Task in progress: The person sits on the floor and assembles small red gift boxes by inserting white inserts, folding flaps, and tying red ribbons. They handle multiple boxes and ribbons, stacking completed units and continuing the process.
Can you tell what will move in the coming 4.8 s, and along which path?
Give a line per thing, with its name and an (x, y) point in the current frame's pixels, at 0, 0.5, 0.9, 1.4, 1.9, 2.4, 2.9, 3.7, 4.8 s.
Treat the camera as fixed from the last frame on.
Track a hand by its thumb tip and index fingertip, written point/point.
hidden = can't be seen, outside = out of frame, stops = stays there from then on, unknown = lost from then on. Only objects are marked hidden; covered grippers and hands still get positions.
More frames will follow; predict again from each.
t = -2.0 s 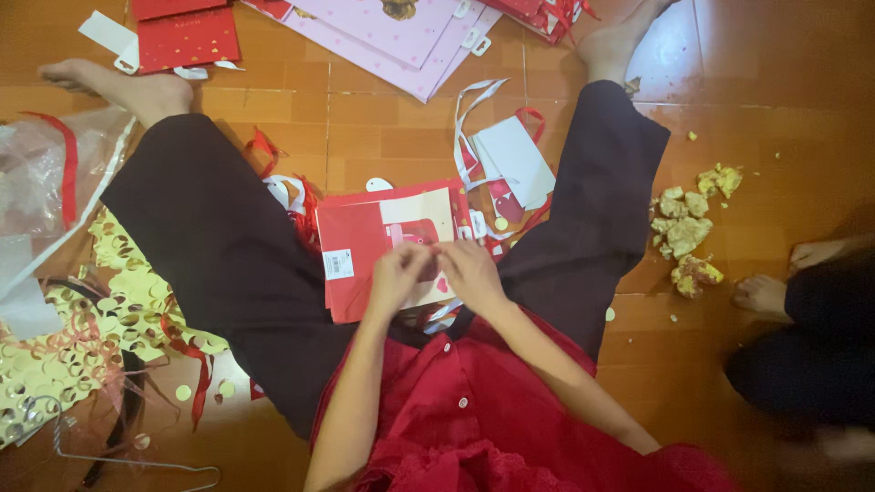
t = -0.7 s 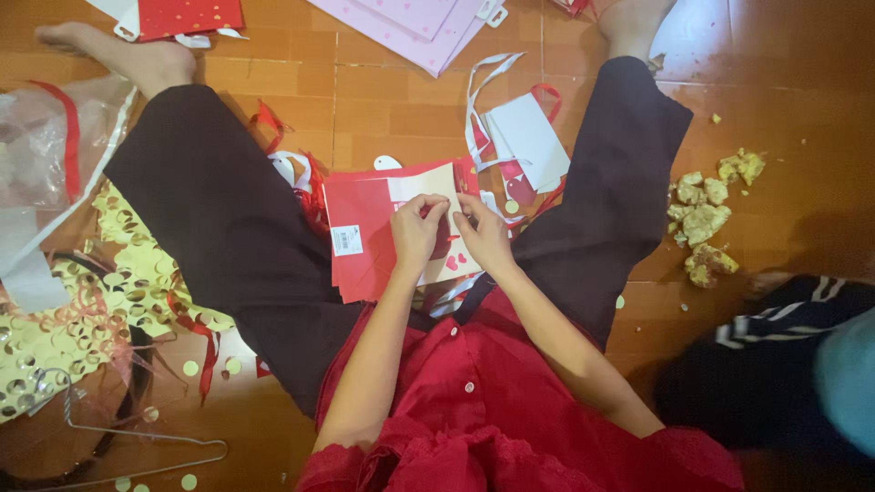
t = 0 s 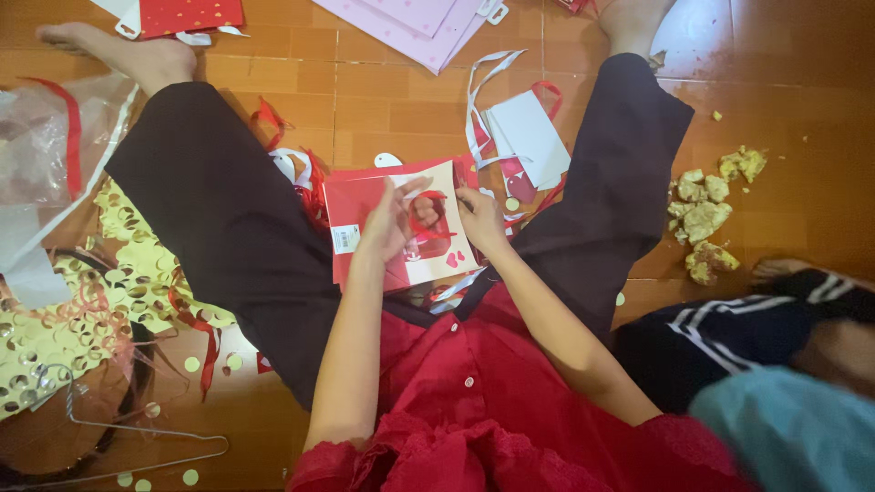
cream and red gift bag with car picture: (396, 230) (398, 230) (396, 228) (396, 229) (396, 229) (398, 230) (399, 231) (375, 237) (370, 121)
red ribbon: (429, 216) (428, 208) (429, 211) (423, 207) (425, 203) (461, 211) (463, 209) (426, 208) (431, 137)
left hand: (385, 174)/(426, 178) (382, 184)/(402, 166) (416, 206)/(413, 175) (403, 190)/(403, 176) (382, 193)/(388, 169) (396, 199)/(410, 182) (464, 216)/(433, 192) (430, 222)/(413, 176) (422, 196)/(392, 133)
right hand: (457, 201)/(454, 195) (458, 199)/(456, 193) (460, 200)/(458, 194) (459, 202)/(456, 196) (462, 201)/(460, 194) (523, 157)/(518, 158) (518, 165)/(509, 162) (451, 264)/(431, 243) (458, 198)/(449, 151)

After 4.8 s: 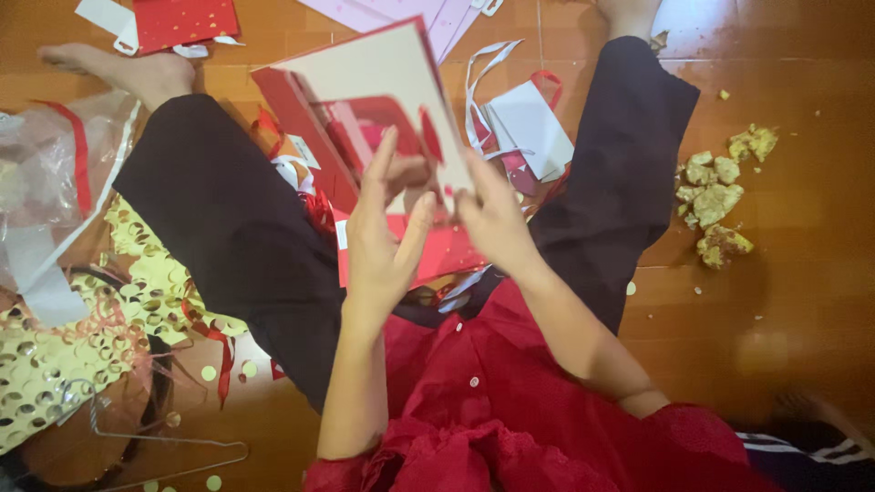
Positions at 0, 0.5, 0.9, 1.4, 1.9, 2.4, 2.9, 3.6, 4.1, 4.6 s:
cream and red gift bag with car picture: (369, 123) (403, 105) stops
red gift bag with gold hearts: (417, 250) (417, 250) (417, 250) (411, 222) (408, 222) (397, 223) (397, 225) (398, 223) stops
red ribbon: (431, 135) (450, 88) stops
red ribbon: hidden hidden hidden (510, 199) (507, 184) (464, 195) (446, 217) (460, 227) (413, 215) (413, 203)
left hand: (425, 196)/(391, 134) (490, 218)/(449, 178) (481, 225)/(448, 186) (462, 217)/(451, 195) (455, 217)/(445, 210) (436, 211)/(435, 211) (437, 216)/(436, 213) (449, 229)/(447, 228) (347, 206)/(362, 197) (348, 187)/(360, 181)
right hand: (462, 195)/(451, 148) (490, 119)/(496, 95) (522, 161)/(513, 157) (504, 227)/(502, 215) (515, 177)/(505, 164) (473, 206)/(460, 182) (455, 219)/(456, 214) (464, 223)/(466, 222) (459, 229)/(452, 211) (460, 228)/(450, 194)

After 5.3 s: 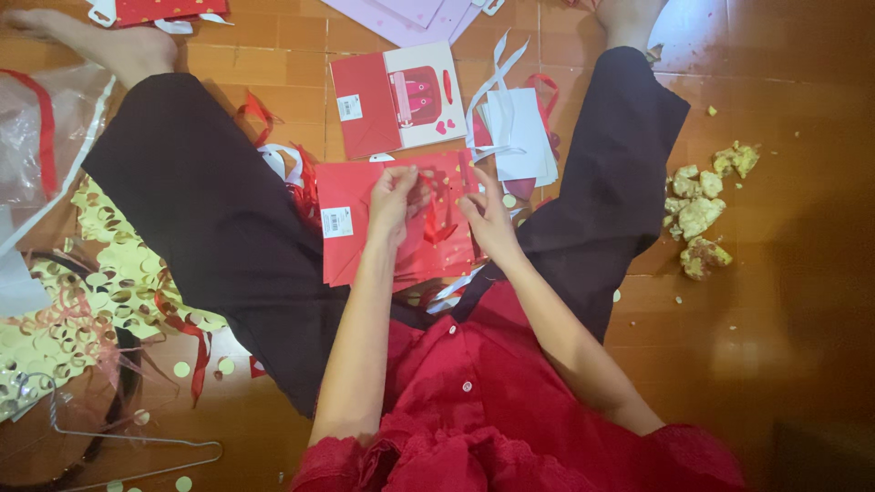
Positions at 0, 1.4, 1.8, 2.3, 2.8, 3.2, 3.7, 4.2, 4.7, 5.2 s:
red ribbon: (432, 208) (431, 195) (432, 216) (428, 212) (447, 205) (466, 194) (479, 182) (474, 178) (459, 228) (437, 212)
left hand: (412, 166)/(412, 169) (434, 187)/(429, 185) (431, 173)/(433, 183) (398, 174)/(413, 174) (408, 185)/(426, 180) (415, 191)/(431, 185) (419, 195)/(431, 189) (476, 228)/(444, 211) (440, 214)/(428, 212) (437, 224)/(419, 222)
right hand: (462, 202)/(477, 170) (452, 194)/(443, 173) (445, 190)/(437, 184) (461, 192)/(459, 184) (494, 176)/(491, 174) (509, 168)/(505, 165) (522, 162)/(516, 160) (504, 163)/(499, 161) (480, 204)/(474, 207) (430, 228)/(426, 218)

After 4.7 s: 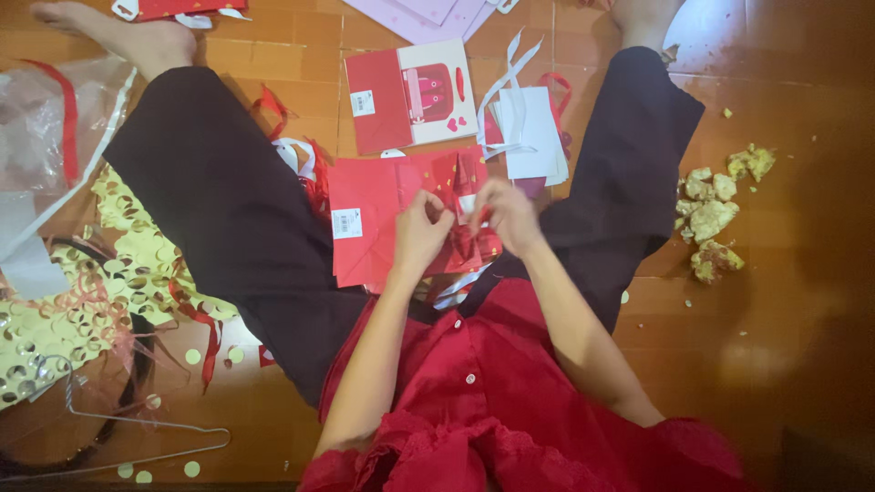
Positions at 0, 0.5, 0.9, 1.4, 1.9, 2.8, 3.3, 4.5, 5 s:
red gift bag with gold hearts: (399, 219) (398, 217) (383, 204) (371, 148) (413, 94) stops
red gift bag with gold hearts: hidden hidden (451, 239) (451, 239) (451, 239) (407, 213) stops
red ribbon: (468, 225) (446, 209) (422, 190) (435, 140) (465, 85) stops
red ribbon: (559, 86) (559, 86) (559, 86) (559, 86) (559, 86) (559, 86) (565, 110) (552, 125) (513, 185)
left hand: (449, 211)/(437, 208) (446, 219)/(429, 217) (409, 204)/(396, 207) (437, 198)/(419, 175) (454, 216)/(449, 208) (454, 214)/(452, 210) (452, 224)/(451, 220) (482, 226)/(455, 196) (475, 222)/(450, 192)
right hand: (489, 202)/(483, 205) (439, 224)/(435, 214) (469, 214)/(483, 164) (453, 213)/(455, 153) (531, 124)/(536, 100) (510, 183)/(497, 173) (506, 150)/(508, 135) (611, 51)/(600, 50) (514, 143)/(513, 141)

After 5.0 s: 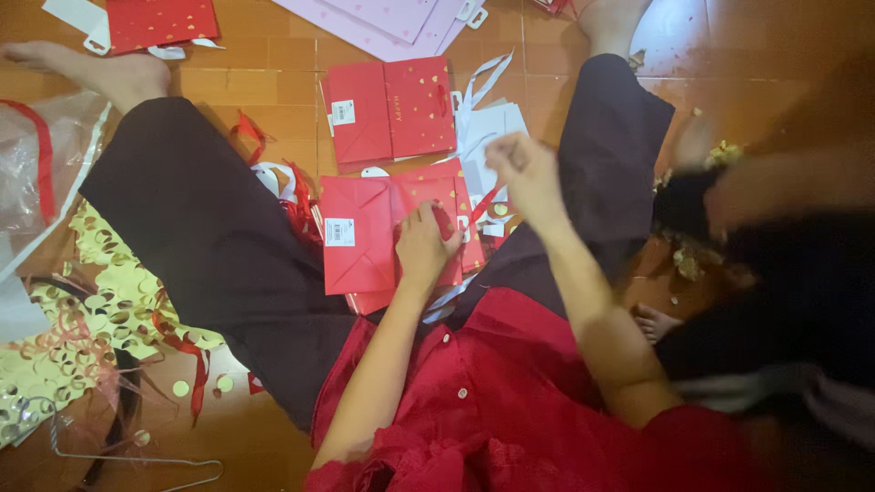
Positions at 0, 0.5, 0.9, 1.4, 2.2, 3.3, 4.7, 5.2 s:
red ribbon: (484, 205) (489, 184) (489, 190) (484, 196) (489, 202) (406, 217) (437, 217) (422, 201)
left hand: (461, 233)/(435, 204) (449, 246)/(432, 219) (447, 235)/(432, 233) (434, 227)/(442, 225) (438, 231)/(436, 226) (325, 187)/(336, 185) (425, 192)/(423, 190) (425, 203)/(419, 201)
right hand: (494, 154)/(492, 152) (480, 202)/(482, 197) (479, 205)/(481, 201) (445, 227)/(448, 223) (454, 228)/(455, 223) (454, 236)/(450, 214) (449, 205)/(447, 180) (443, 204)/(432, 188)

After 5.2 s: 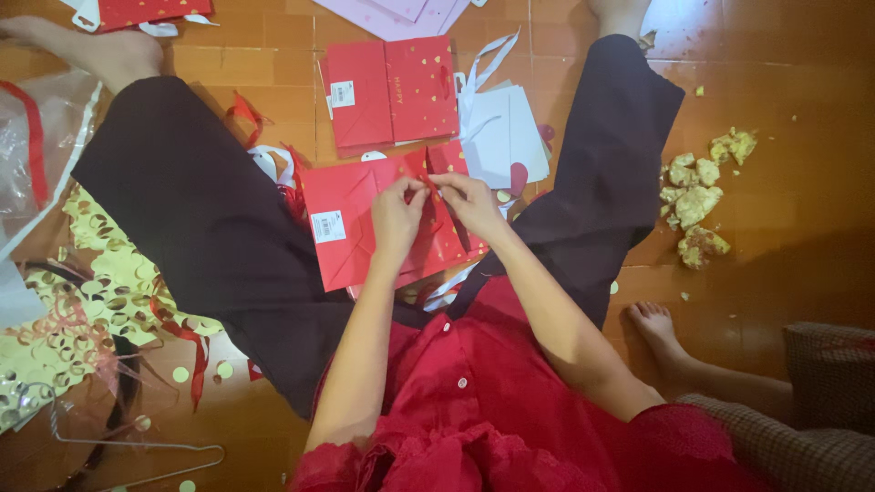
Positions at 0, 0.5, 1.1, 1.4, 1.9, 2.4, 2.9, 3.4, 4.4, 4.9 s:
red gift bag with gold hearts: (377, 220) (381, 219) (386, 218) (389, 221) (392, 219) (396, 218) (397, 216) (378, 213) (384, 195) (413, 81)
red ribbon: (424, 187) (416, 211) (436, 203) (460, 181) (465, 167) (483, 162) (482, 174) (441, 198) (435, 171) (466, 70)
left hand: (426, 189)/(420, 188) (379, 160)/(408, 167) (386, 185)/(419, 176) (403, 191)/(433, 184) (407, 193)/(429, 184) (476, 214)/(445, 203) (455, 209)/(438, 199) (436, 204)/(429, 180) (451, 195)/(428, 158) (452, 204)/(447, 187)
right hand: (445, 191)/(433, 174) (445, 180)/(440, 171) (481, 157)/(475, 153) (504, 145)/(497, 142) (518, 131)/(512, 130) (514, 148)/(508, 146) (508, 159)/(501, 158) (453, 227)/(435, 182) (446, 231)/(457, 172) (501, 105)/(524, 78)

